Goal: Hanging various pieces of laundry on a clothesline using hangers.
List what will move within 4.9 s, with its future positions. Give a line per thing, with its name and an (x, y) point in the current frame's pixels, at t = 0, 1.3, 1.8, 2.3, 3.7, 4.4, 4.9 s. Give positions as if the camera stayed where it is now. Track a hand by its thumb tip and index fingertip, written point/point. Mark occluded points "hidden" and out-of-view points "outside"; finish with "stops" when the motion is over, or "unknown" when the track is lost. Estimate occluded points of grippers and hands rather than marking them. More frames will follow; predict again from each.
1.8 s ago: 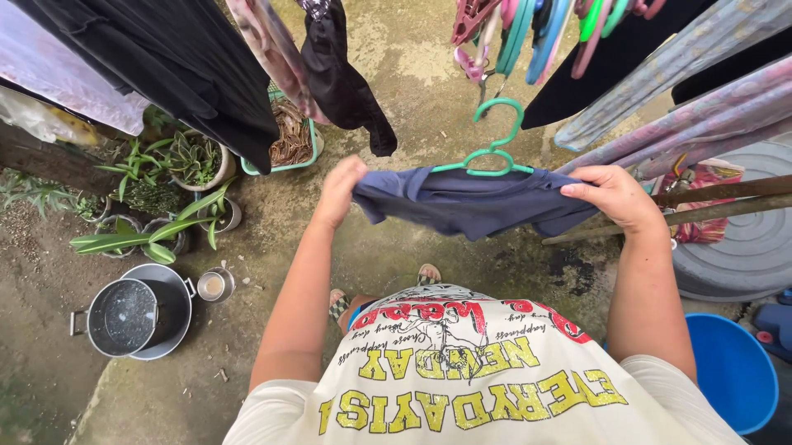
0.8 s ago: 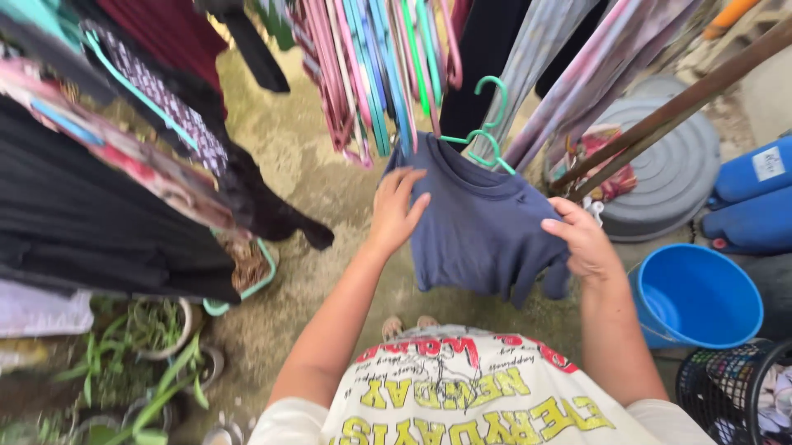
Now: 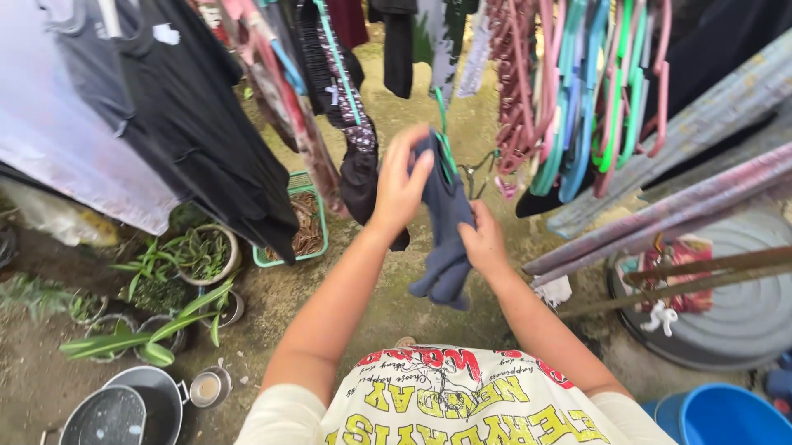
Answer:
navy blue T-shirt: (445, 222) (400, 157) stops
green plastic hanger: (443, 138) (416, 36) hidden hidden hidden hidden hidden
left hand: (428, 156)/(424, 131) (475, 214)/(475, 209) (606, 423)/(601, 421) outside outside outside outside
right hand: (462, 224)/(461, 210) (488, 242)/(484, 229) outside outside outside outside outside

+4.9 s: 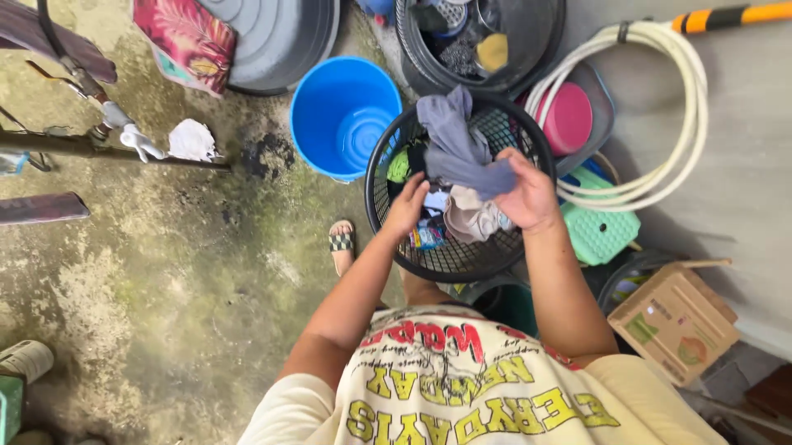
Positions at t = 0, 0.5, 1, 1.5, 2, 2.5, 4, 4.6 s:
dusty pink shirt: hidden hidden hidden (430, 171) (445, 153) (492, 153) outside outside
black mesh laundry basket: (460, 188) (463, 177) (466, 167) (471, 164) (467, 171) (438, 187) stops
gray-blue garment: (460, 146) (440, 212) (440, 212) (440, 212) (440, 212) hidden hidden hidden
pale beige garment: (473, 216) (482, 199) (463, 210) (463, 210) (463, 210) (463, 210) hidden hidden
red shirt with white lettering: hidden hidden hidden hidden hidden (440, 182) outside hidden
dark gray garment: (457, 150) (457, 150) (418, 170) (411, 181) (411, 181) hidden hidden hidden
left hand: (426, 186)/(421, 173) (396, 223)/(389, 203) (395, 224)/(388, 200) (401, 219)/(390, 195) (405, 226)/(392, 202) (448, 212)/(437, 174) outside outside
right hand: (516, 158)/(505, 158) (457, 186)/(464, 174) (420, 198)/(427, 188) (431, 168)/(430, 165) (457, 159)/(461, 161) (548, 142)/(537, 129) outside outside

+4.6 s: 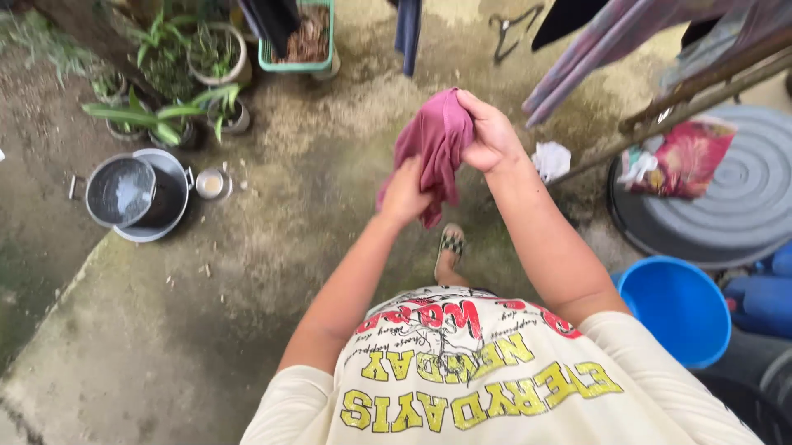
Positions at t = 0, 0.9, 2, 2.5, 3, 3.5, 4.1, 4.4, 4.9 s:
dusty pink shirt: (433, 148) (468, 76) (487, 50) (441, 24) (451, 32) (478, 46) outside (476, 21) (476, 43)
pink plastic hanger: hidden hidden outside outside outside outside outside outside (498, 22)
left hand: (440, 193)/(424, 153) (439, 26)/(430, 42) outside outside outside outside outside outside outside
right hand: (460, 90)/(446, 93) (500, 69)/(495, 64) outside outside outside outside outside outside/(537, 14) (497, 22)/(506, 23)

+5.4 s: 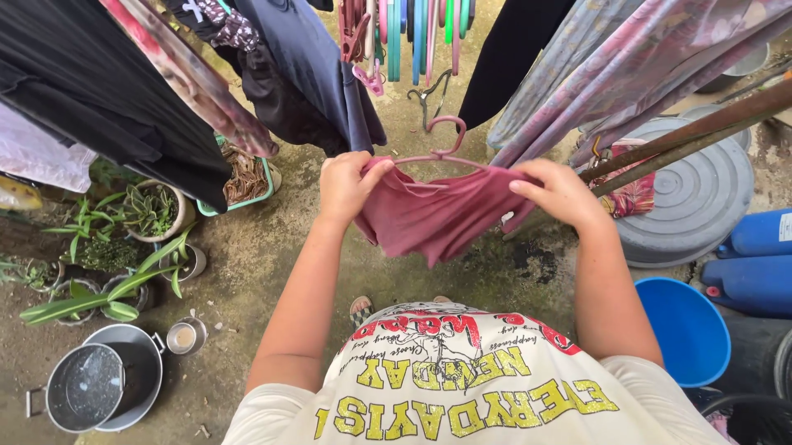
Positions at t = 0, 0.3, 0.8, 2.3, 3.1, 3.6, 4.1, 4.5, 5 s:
dusty pink shirt: (439, 210) (451, 226) (508, 220) outside outside outside outside outside outside
pink plastic hanger: (439, 155) (450, 161) (525, 104) hidden outside outside outside hidden hidden
left hand: (394, 165)/(370, 176) (408, 163)/(385, 170) (460, 173)/(459, 145) outside outside outside outside (504, 16)/outside (487, 229)/(494, 225)
right hand: (513, 187)/(512, 176) (540, 215)/(532, 212) (587, 187)/(583, 185) outside outside outside outside outside (515, 255)/(511, 250)

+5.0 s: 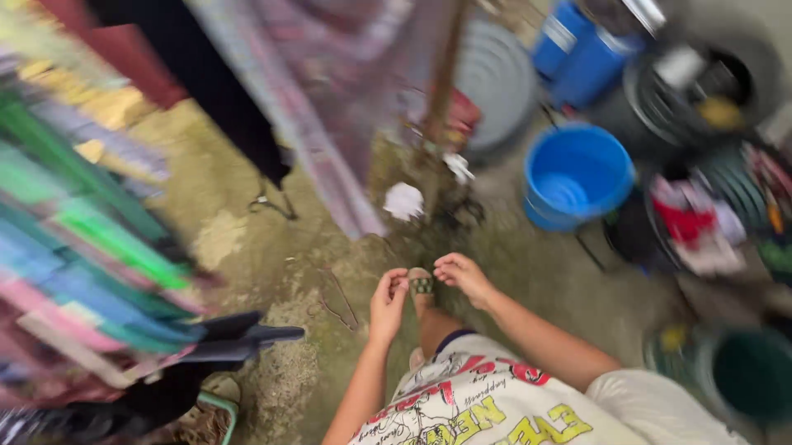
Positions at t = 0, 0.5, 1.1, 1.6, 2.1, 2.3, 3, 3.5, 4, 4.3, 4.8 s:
black mesh laundry basket: (687, 222) (687, 222) (687, 222) (708, 220) (713, 218) (705, 217) (699, 223) (707, 224) (708, 223) (713, 218) (722, 208)
gray-blue garment: hidden hidden (704, 250) (669, 249) (674, 251) (719, 224) (769, 170) (769, 170) (769, 170) (769, 170) (691, 188)
pale beige garment: (712, 256) (712, 256) (712, 256) (712, 256) (712, 256) (712, 256) (703, 254) (670, 203) (685, 203) (685, 218) (728, 237)
red shirt with white lettering: (687, 222) (687, 222) (687, 222) (687, 222) (687, 222) (687, 222) (687, 222) (676, 195) (701, 180) (701, 191) (735, 163)
left hand: (405, 281)/(406, 272) (532, 305)/(533, 298) (693, 307)/(692, 300) (694, 252)/(691, 241) (705, 245)/(706, 228) (714, 251)/(709, 234) (705, 254)/(694, 230) (708, 251)/(695, 231) (707, 257)/(697, 239) (708, 251)/(698, 235) (704, 250)/(690, 234)
right hand: (443, 266)/(437, 265) (599, 331)/(593, 326) (715, 275)/(709, 272) (654, 269)/(650, 260) (677, 267)/(673, 271) (723, 249)/(724, 252) (710, 242)/(719, 244) (646, 210)/(651, 208) (658, 232)/(657, 206) (676, 244)/(670, 230) (640, 226)/(634, 208)

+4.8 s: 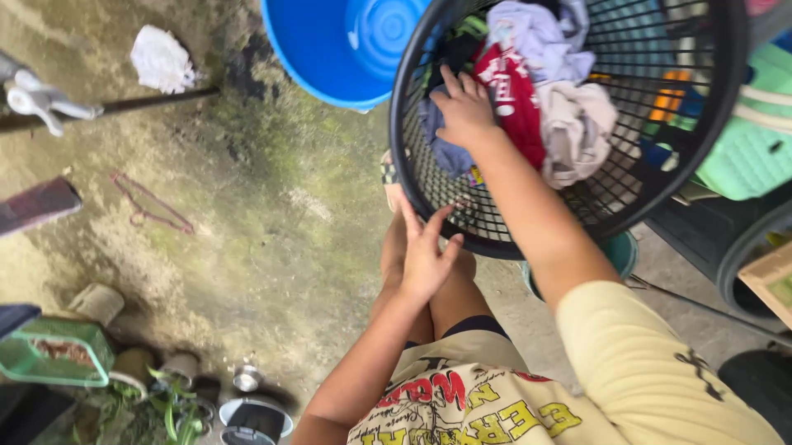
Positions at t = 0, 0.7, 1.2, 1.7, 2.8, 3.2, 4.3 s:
black mesh laundry basket: (563, 105) (572, 111) (566, 112) (570, 115) (537, 82) stops
gray-blue garment: (443, 136) (506, 146) stops
red shirt with white lettering: (514, 101) (514, 101) (514, 101) (516, 74) outside outside outside
lime green and black garment: (464, 37) (464, 37) (451, 82) (443, 120) (443, 120) (443, 120) hidden
left hand: (458, 237)/(450, 205) (453, 233)/(429, 187) (458, 231)/(428, 183) (453, 234)/(424, 184) (535, 428)/(558, 399) outside outside
right hand: (441, 132)/(436, 98) (528, 133)/(533, 106) (473, 124)/(462, 99) (500, 109)/(510, 83) outside outside outside

